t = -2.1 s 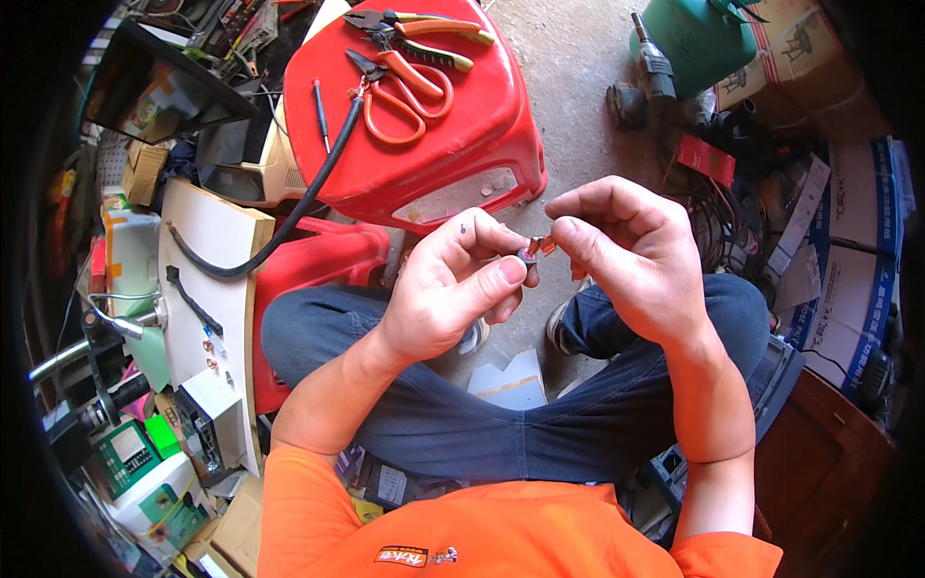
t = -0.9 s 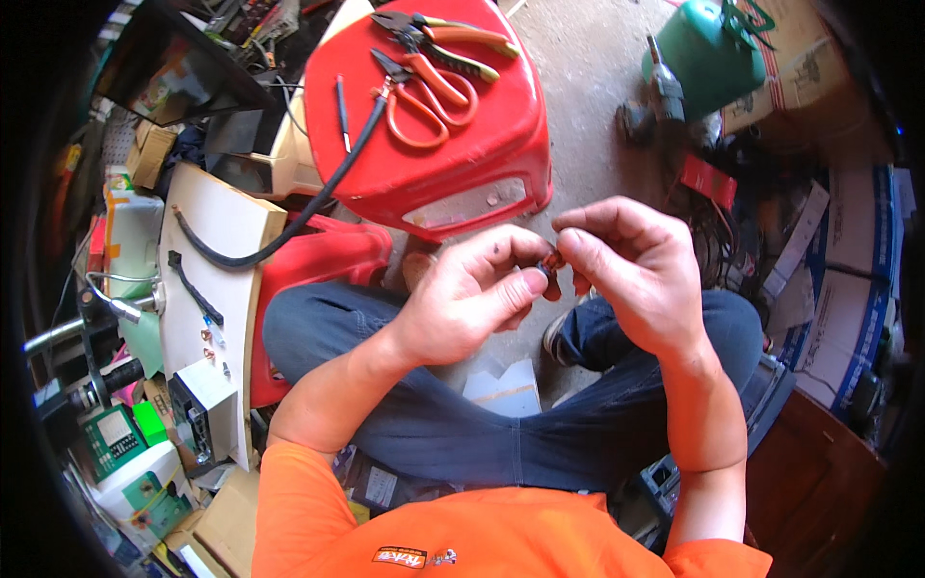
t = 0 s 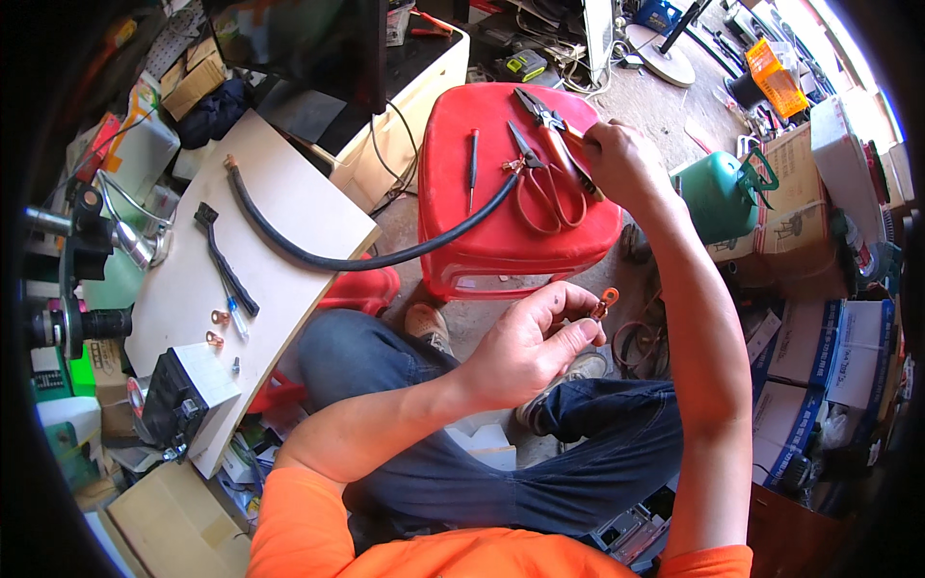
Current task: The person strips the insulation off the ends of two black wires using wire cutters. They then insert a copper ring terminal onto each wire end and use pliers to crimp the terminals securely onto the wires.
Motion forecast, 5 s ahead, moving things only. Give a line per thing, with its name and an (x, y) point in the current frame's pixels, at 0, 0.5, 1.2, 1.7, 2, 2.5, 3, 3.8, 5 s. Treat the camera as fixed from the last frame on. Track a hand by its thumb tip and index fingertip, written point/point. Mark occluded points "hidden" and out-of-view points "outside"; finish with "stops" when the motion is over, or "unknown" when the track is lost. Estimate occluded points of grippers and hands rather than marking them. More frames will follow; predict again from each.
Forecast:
thick black wire: (593, 319) (590, 309) (594, 315) (612, 344) (609, 353) hidden hidden (601, 330) (593, 339)
copper ring terminal: (607, 301) (602, 290) (607, 297) (627, 333) (624, 343) (615, 345) (614, 347) (617, 312) (598, 324)
yellow and black handled pliers: (567, 139) (555, 133) (686, 289) (632, 370) (627, 373) (626, 379) (622, 384) (625, 357) (625, 367)
small orange wire cutters: (554, 142) (503, 160) stops
left hand: (592, 327)/(599, 310) (590, 319)/(598, 303) (591, 321)/(600, 310) (604, 345)/(610, 338) (601, 353)/(601, 349) (614, 359)/(614, 342) (605, 368)/(615, 345) (604, 336)/(606, 301) (593, 345)/(596, 328)
right hand: (583, 147)/(588, 146) (559, 153)/(578, 154) (666, 335)/(656, 320) (638, 395)/(630, 367) (632, 394)/(627, 368) (625, 400)/(622, 379) (618, 405)/(613, 388) (632, 390)/(631, 364) (644, 403)/(629, 387)

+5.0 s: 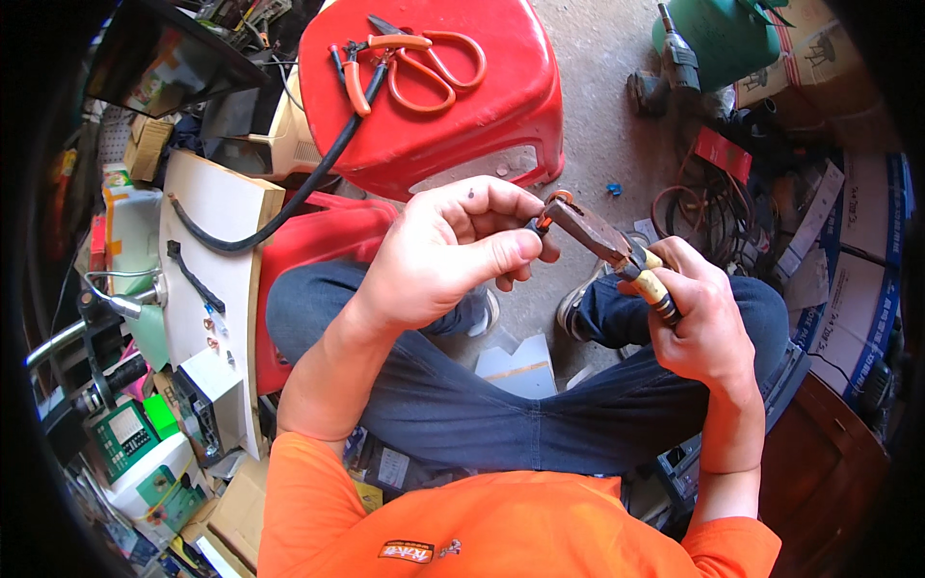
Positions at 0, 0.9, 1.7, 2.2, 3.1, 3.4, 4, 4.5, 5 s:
thick black wire: (535, 228) hidden hidden hidden hidden (484, 216) (477, 344) (490, 404) (491, 228)
copper ring terminal: (556, 202) (540, 205) (545, 211) (551, 220) (546, 172) (579, 137) (596, 179) (612, 223) (566, 151)
yellow and black handled pliers: (624, 256) (608, 247) (612, 253) (608, 255) (598, 235) (611, 216) (598, 246) (619, 267) (619, 233)
left hand: (531, 238)/(541, 211) (529, 239)/(524, 215) (535, 253)/(534, 229) (529, 247)/(537, 230) (526, 214)/(528, 196) (587, 355)/(566, 266) (647, 297)/(621, 304) (668, 332)/(641, 333) (584, 355)/(593, 287)
right hand: (668, 306)/(637, 284) (654, 305)/(643, 258) (636, 300)/(642, 283) (645, 298)/(643, 261) (615, 272)/(621, 243) (627, 290)/(620, 264) (601, 380)/(598, 340) (596, 373)/(579, 317) (624, 291)/(633, 255)

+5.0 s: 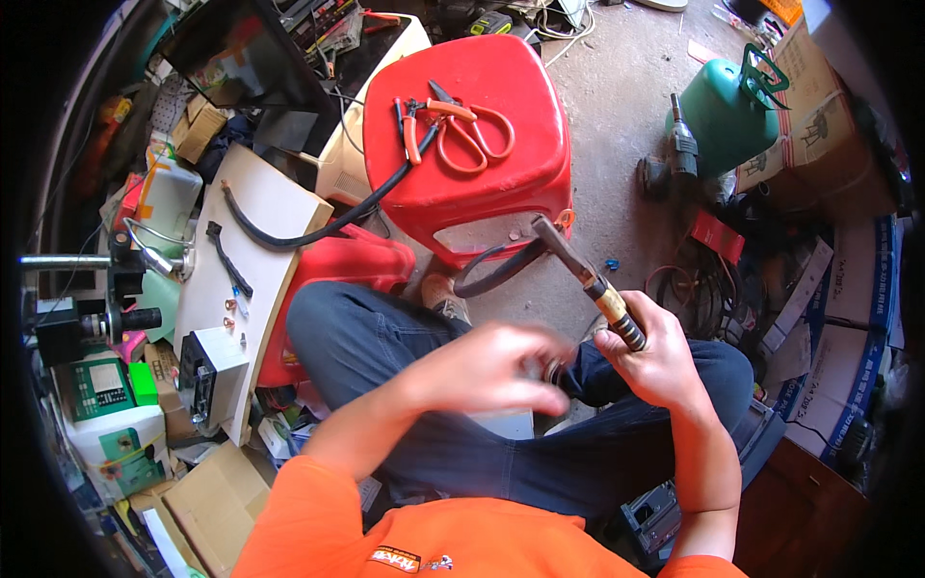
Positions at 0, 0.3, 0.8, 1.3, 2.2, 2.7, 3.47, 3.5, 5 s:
thick black wire: (496, 275) (521, 240) (493, 234) (481, 260) (487, 248) (473, 349) (572, 249) (549, 251) (502, 266)
copper ring terminal: (564, 220) (549, 210) (505, 207) (491, 242) (445, 283) hidden hidden hidden hidden
yellow and black handled pliers: (593, 283) (587, 272) (626, 204) (496, 80) (517, 98) stops
orange-handled scissors: (468, 130) (468, 130) (468, 130) (468, 130) (468, 130) (468, 130) (468, 130) (468, 130) (608, 321)
left hand: (557, 378)/(570, 327) (525, 264)/(524, 241) (498, 240)/(508, 228) (478, 277)/(496, 249) (446, 313)/(467, 315) (282, 283)/(328, 314) (524, 266)/(544, 228) (520, 261)/(541, 225) (496, 287)/(501, 272)
right hand: (598, 337)/(610, 310) (610, 317)/(627, 294) (615, 268)/(612, 261) (506, 120)/(517, 98) (565, 272)/(562, 295) (538, 281)/(529, 296) (542, 301)/(546, 289) (535, 305)/(541, 292) (566, 336)/(576, 295)

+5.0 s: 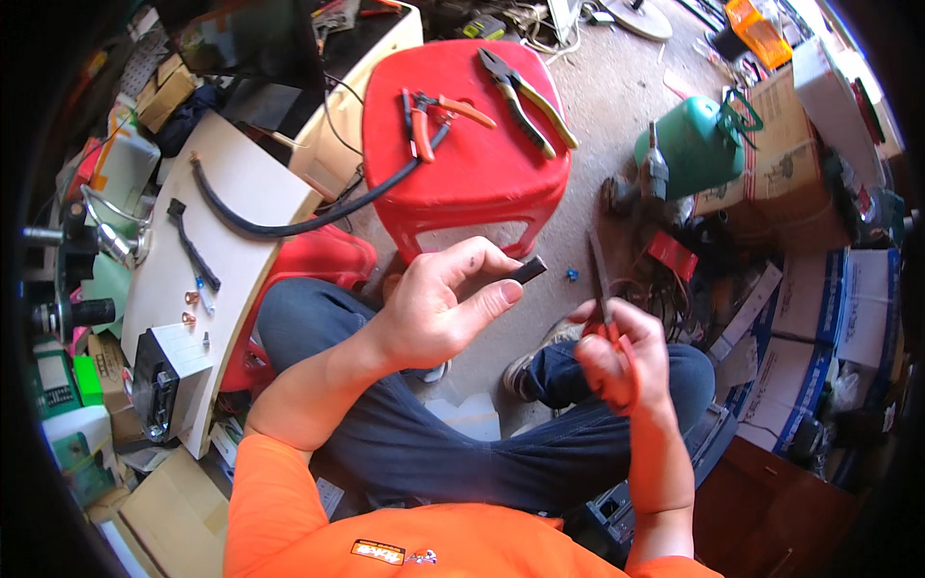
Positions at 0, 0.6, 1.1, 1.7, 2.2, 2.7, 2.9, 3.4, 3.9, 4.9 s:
thick black wire: (523, 273) (556, 303) (551, 302) (550, 304) (551, 301) (555, 317) (560, 325) (563, 299) (562, 311) (539, 307)
orange-handled scissors: (610, 329) (571, 355) (566, 357) (563, 355) (562, 354) (574, 368) (562, 360) (574, 350) (560, 344) (568, 357)
left hand: (518, 293)/(519, 279) (547, 314)/(547, 304) (539, 314)/(545, 304) (536, 313)/(543, 310) (540, 316)/(540, 316) (549, 332)/(552, 323) (554, 329)/(546, 342) (557, 314)/(556, 293) (550, 312)/(552, 319) (568, 326)/(536, 321)
right hand: (573, 342)/(577, 304) (544, 373)/(543, 318) (537, 368)/(536, 316) (536, 365)/(535, 315) (539, 360)/(538, 328) (557, 375)/(547, 345) (544, 348)/(538, 313) (556, 349)/(553, 317) (546, 329)/(542, 302) (548, 353)/(540, 328)

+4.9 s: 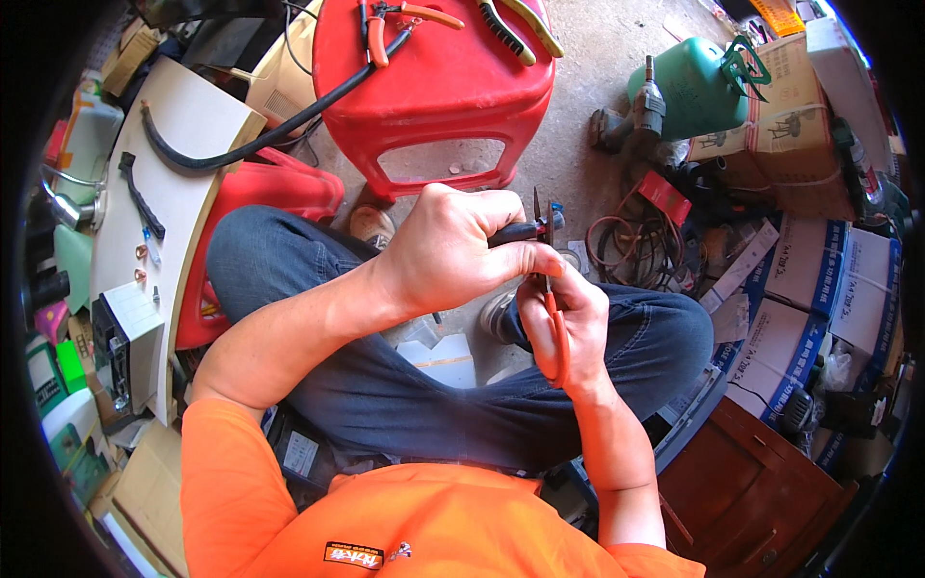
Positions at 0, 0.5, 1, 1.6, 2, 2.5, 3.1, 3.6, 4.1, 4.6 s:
thick black wire: (515, 233) (495, 209) (491, 169) (465, 157) (517, 207) (530, 219) stops
orange-handled scissors: (551, 296) (573, 279) (578, 132) (455, 43) (468, 38) stops
left hand: (550, 257)/(511, 250) (543, 247)/(508, 225) (480, 180)/(499, 182) (471, 181)/(476, 161) (518, 230)/(513, 212) (528, 242)/(530, 225) (528, 247)/(529, 222) (530, 239)/(530, 218) stops
right hand: (527, 290)/(517, 260) (554, 274)/(549, 242) (537, 147)/(586, 124) (487, 34)/(494, 38) (536, 219)/(535, 188) (550, 222)/(550, 219) (545, 220)/(561, 218) (548, 218)/(556, 206) stops

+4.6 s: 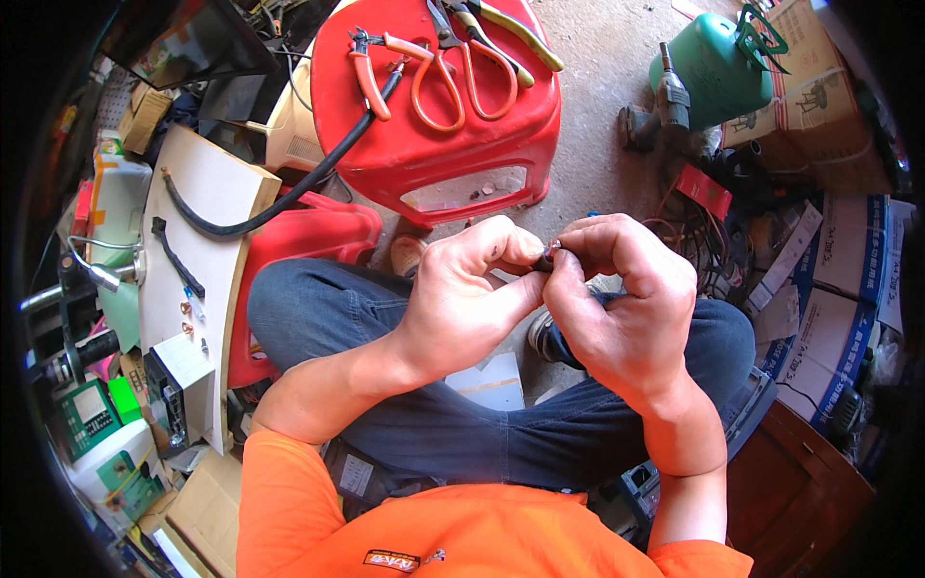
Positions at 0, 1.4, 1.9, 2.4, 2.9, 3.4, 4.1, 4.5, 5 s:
thick black wire: (545, 262) (545, 237) (519, 213) (539, 248) (540, 280) (542, 253) (544, 273) (524, 259) (514, 208)
left hand: (543, 279)/(543, 260) (533, 266)/(529, 229) (506, 227)/(504, 205) (526, 249)/(526, 234) (529, 292)/(525, 261) (528, 262)/(530, 243) (527, 249)/(528, 227) (513, 263)/(515, 249) (511, 246)/(497, 223)
right hand: (561, 259)/(573, 249) (558, 244)/(572, 226) (544, 257)/(532, 226) (558, 247)/(553, 230) (553, 248)/(549, 268) (549, 223)/(542, 244) (554, 216)/(545, 233) (550, 193)/(538, 218) (562, 172)/(545, 196)

